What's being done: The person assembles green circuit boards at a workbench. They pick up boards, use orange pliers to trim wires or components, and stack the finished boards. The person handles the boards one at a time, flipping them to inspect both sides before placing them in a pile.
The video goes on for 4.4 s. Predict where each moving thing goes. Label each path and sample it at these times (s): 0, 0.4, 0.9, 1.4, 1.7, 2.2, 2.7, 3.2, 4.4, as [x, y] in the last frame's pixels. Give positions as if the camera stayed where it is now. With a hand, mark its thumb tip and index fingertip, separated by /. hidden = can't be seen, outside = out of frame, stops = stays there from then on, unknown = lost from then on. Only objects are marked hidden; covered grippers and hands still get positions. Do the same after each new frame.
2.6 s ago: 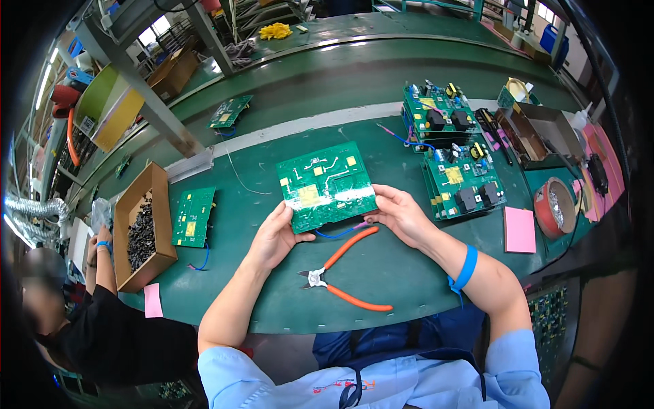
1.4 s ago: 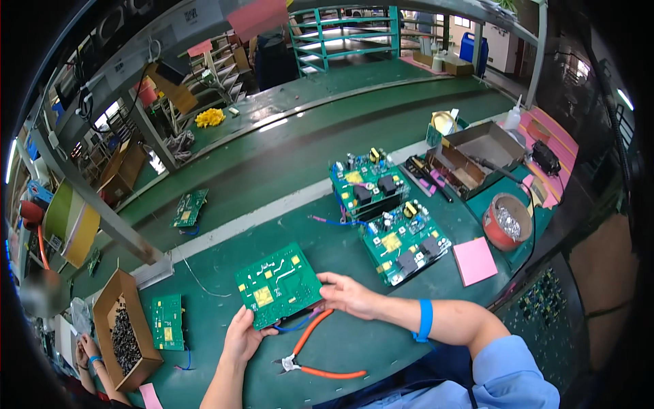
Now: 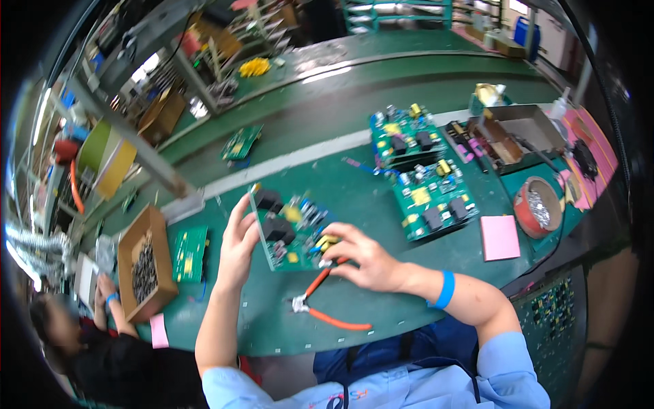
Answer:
green circuit board with blue wire: [294, 231] [296, 237] [293, 211] [302, 210] [301, 211] [301, 212] [297, 206] [305, 212] [323, 217]
green circuit board with blue wire: [241, 143] [241, 143] [241, 143] [241, 143] [241, 143] [241, 143] [241, 143] [241, 143] [291, 125]
left hand: [260, 224]/[253, 195] [250, 228]/[268, 219] [261, 231]/[269, 216] [274, 235]/[282, 215] [286, 241]/[285, 220] [292, 243]/[287, 222] [292, 236]/[285, 218] [299, 242]/[292, 221] [266, 138]/[261, 147]
right hand: [338, 270]/[330, 256] [348, 248]/[341, 244] [344, 245]/[341, 208] [353, 236]/[342, 217] [353, 235]/[341, 225] [354, 235]/[343, 222] [345, 250]/[337, 239] [347, 249]/[337, 235] [343, 253]/[333, 236]

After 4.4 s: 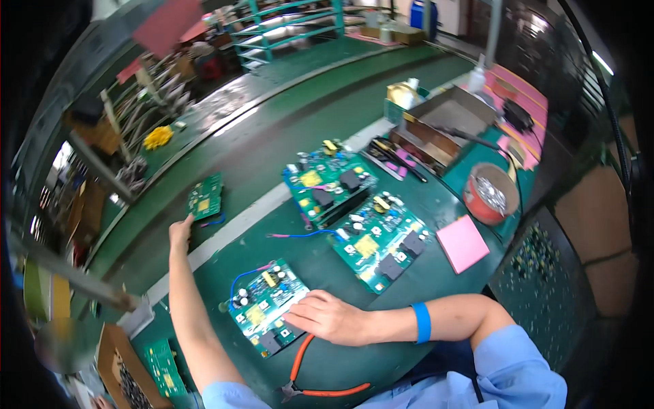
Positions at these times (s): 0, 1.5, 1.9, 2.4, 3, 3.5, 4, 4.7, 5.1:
green circuit board with blue wire: [270, 308] [249, 277] [255, 249] stops
green circuit board with blue wire: [205, 197] [175, 310] [193, 319] [223, 331] [234, 330] [269, 361] [193, 331] [189, 330] [215, 337]
orange-handled pliers: [311, 376] [311, 376] [311, 376] [311, 376] [311, 376] [311, 376] [311, 376] [289, 360] [271, 302]
left hand: [187, 216]/[186, 227] [189, 345]/[179, 324] [213, 347]/[201, 324] [247, 352]/[232, 323] [254, 356]/[248, 325] [222, 342]/[246, 328] [185, 338]/[186, 320] [194, 346]/[188, 324] [225, 361]/[214, 332]
right hand: [306, 328]/[288, 317] [279, 290]/[259, 278] [283, 254]/[265, 241] [280, 302]/[262, 298] [289, 284]/[268, 287] [284, 289]/[268, 295] [344, 385]/[289, 361] [319, 358]/[292, 345] [275, 331]/[271, 309]

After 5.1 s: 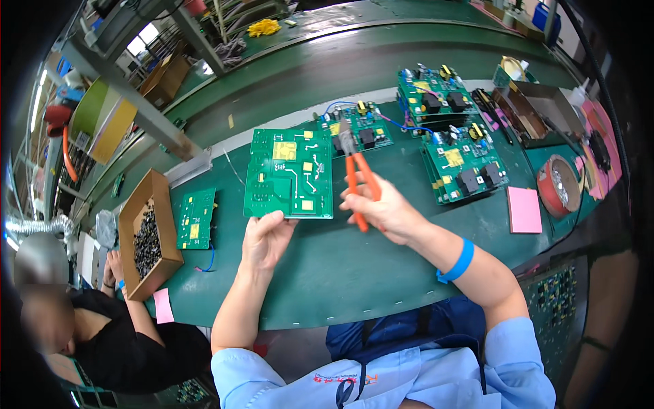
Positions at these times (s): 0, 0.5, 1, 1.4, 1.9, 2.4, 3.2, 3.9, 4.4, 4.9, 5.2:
green circuit board with blue wire: [289, 174] [302, 202] [315, 204] [313, 199] [315, 201] [314, 199] [313, 196] [274, 170] [301, 182] [320, 183] [325, 190]
orange-handled pliers: [355, 169] [358, 169] [366, 169] [354, 168] [335, 200] [331, 203] [332, 206] [334, 281] stops
left hand: [278, 213]/[279, 184] [236, 200]/[293, 180] [283, 217]/[306, 188] [286, 206]/[307, 184] [303, 213]/[315, 188] [303, 212]/[312, 188] [306, 217]/[310, 193] [252, 196]/[268, 176] [279, 215]/[289, 183] [251, 194]/[294, 184] [267, 192]/[289, 189]
right hand: [347, 196]/[346, 180] [355, 203]/[347, 178] [364, 191]/[355, 175] [371, 193]/[363, 152] [367, 203]/[344, 179] [364, 208]/[344, 186] [358, 215]/[345, 191] [352, 294]/[330, 260] [367, 169]/[349, 164] [374, 163]/[360, 152] [372, 167]/[358, 156]

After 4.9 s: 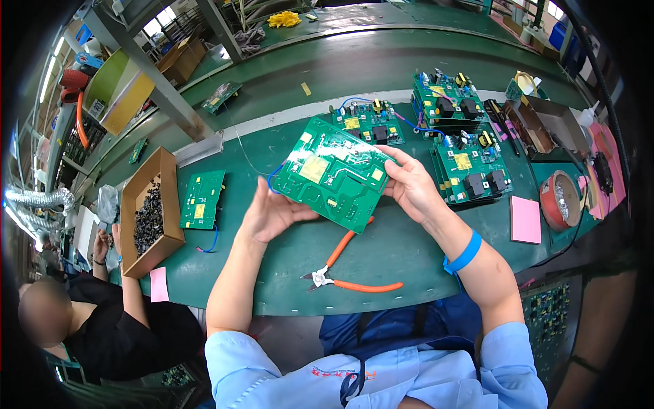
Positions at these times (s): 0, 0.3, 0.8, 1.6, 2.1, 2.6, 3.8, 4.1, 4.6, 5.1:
green circuit board with blue wire: [332, 174] [337, 181] [330, 197] [319, 202] [309, 182] [315, 182] [330, 130] [362, 117] [366, 124] [366, 124]
left hand: [264, 178]/[305, 173] [279, 178]/[300, 177] [302, 200]/[316, 195] [271, 177]/[296, 185] [270, 173]/[281, 164] [275, 173]/[291, 167] [289, 119]/[303, 120] [329, 103]/[337, 106] [311, 95]/[301, 105] [259, 92]/[258, 99]
right hand: [386, 159]/[373, 147] [384, 163]/[370, 152] [379, 169]/[365, 159] [369, 224]/[360, 214] [364, 207]/[355, 202] [364, 204]/[358, 191] [360, 255]/[352, 248] [361, 253]/[354, 247] [356, 264]/[349, 248] [359, 273]/[347, 253]

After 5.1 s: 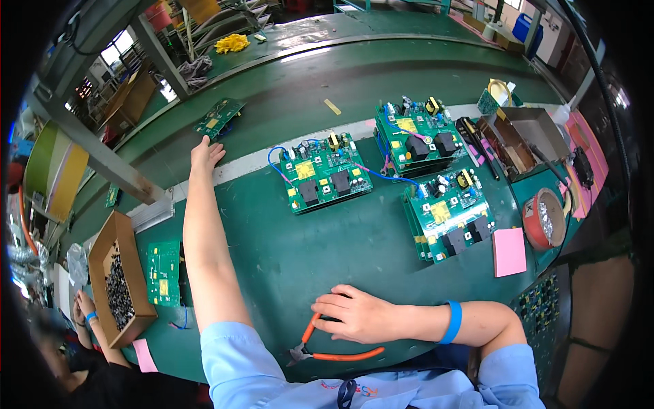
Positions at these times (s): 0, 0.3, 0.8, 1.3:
green circuit board with blue wire: [220, 119] [225, 113] [227, 112] [498, 344]
left hand: [206, 135]/[206, 142] [208, 134]/[210, 136] [208, 127]/[210, 127] [220, 245]/[231, 229]
right hand: [337, 337]/[321, 322] [333, 331]/[321, 323] [331, 335]/[319, 323] [341, 278]/[330, 235]

